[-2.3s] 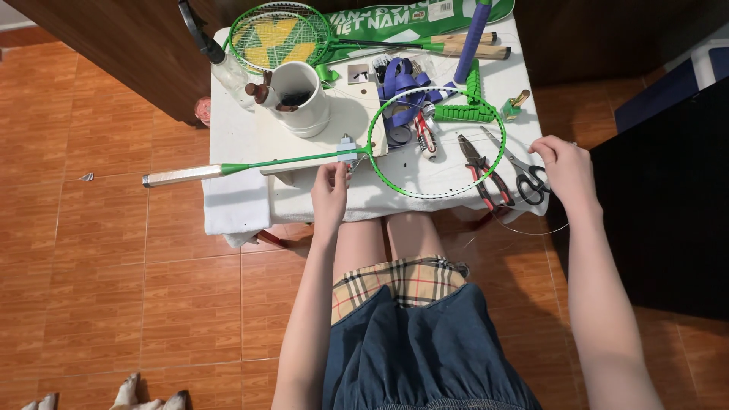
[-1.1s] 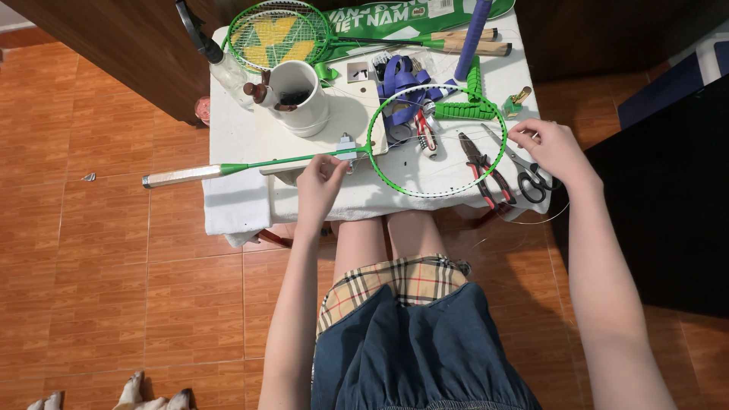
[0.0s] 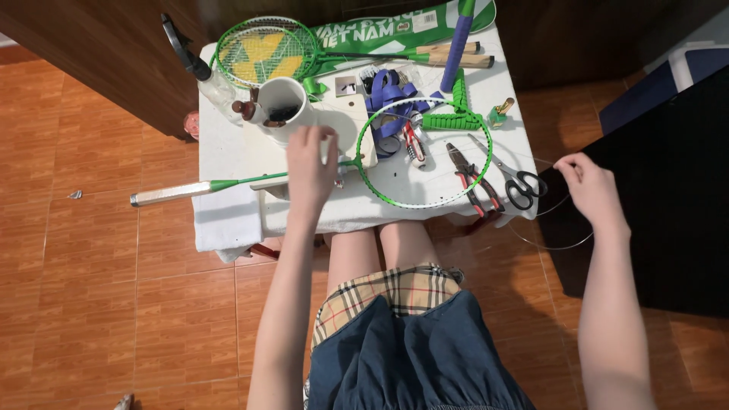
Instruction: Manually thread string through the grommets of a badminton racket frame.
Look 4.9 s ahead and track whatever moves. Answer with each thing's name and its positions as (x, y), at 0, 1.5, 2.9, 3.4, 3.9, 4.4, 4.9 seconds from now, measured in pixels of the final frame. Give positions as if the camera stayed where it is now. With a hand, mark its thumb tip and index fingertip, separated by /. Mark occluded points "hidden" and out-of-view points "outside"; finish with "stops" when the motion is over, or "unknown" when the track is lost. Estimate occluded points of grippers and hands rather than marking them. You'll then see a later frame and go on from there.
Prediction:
white mug holding awls: (286, 109) (256, 89) (239, 93) (223, 83) (255, 82) (279, 91) (283, 109)
thin white racket string: (544, 216) (437, 70) (473, 69) (291, 140) (295, 141) (311, 135) (314, 139)
left hand: (335, 142)/(331, 136) (271, 108)/(250, 89) (266, 121)/(239, 106) (249, 115)/(222, 103) (276, 110)/(255, 96) (299, 122)/(287, 101) (301, 135)/(287, 120)
right hand: (559, 164)/(562, 162) (431, 54)/(430, 54) (472, 81)/(480, 59) (332, 123)/(333, 92) (316, 146)/(301, 140) (335, 118)/(330, 116) (330, 103)/(332, 98)

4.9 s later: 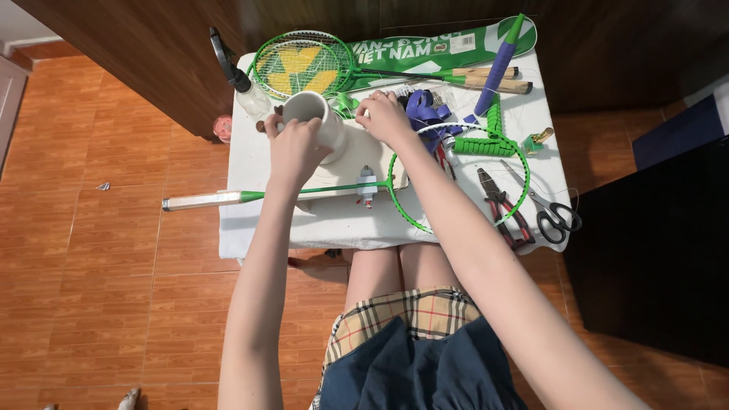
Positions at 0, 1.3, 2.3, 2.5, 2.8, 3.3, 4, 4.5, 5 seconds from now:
white mug holding awls: (313, 125) (337, 106) (330, 119) stops
thin white racket string: (339, 154) (309, 179) (301, 174) stops
left hand: (329, 151)/(317, 136) (339, 133)/(342, 117) (397, 168)/(392, 136) (392, 172)/(389, 140) (384, 175)/(387, 142) stops
right hand: (358, 119)/(360, 114) (305, 167)/(303, 155) (533, 190)/(534, 177) (540, 193)/(537, 187) (632, 222)/(619, 220) outside (546, 188)/(539, 185) (718, 272)/(700, 269) outside/(728, 315)

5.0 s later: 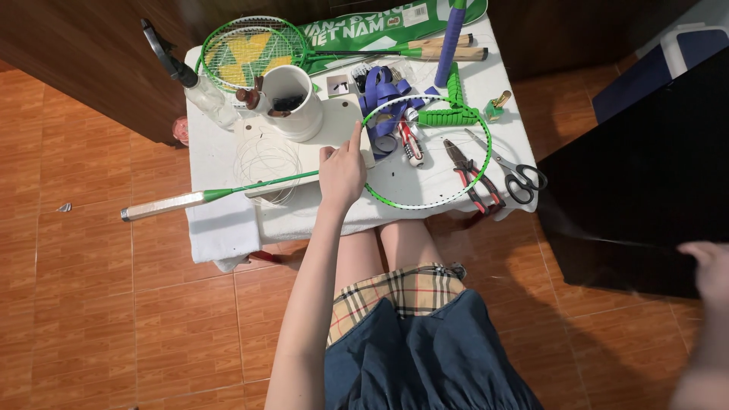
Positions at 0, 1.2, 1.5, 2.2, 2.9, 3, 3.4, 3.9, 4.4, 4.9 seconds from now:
left hand: (355, 155)/(356, 122) (353, 152)/(354, 119) (353, 152)/(353, 118) (353, 151)/(354, 118) (351, 151)/(353, 119) (352, 153)/(354, 119) (352, 153)/(353, 120) (351, 153)/(353, 120) (351, 144)/(353, 121) (341, 192)/(340, 178)
right hand: (698, 246)/(687, 247) (523, 151)/(518, 153) (521, 153)/(520, 129) (508, 142)/(507, 143) (506, 142)/(504, 143) (510, 141)/(509, 143) (506, 142)/(506, 144) (481, 145)/(482, 141) (375, 171)/(372, 174) (373, 162)/(374, 163)

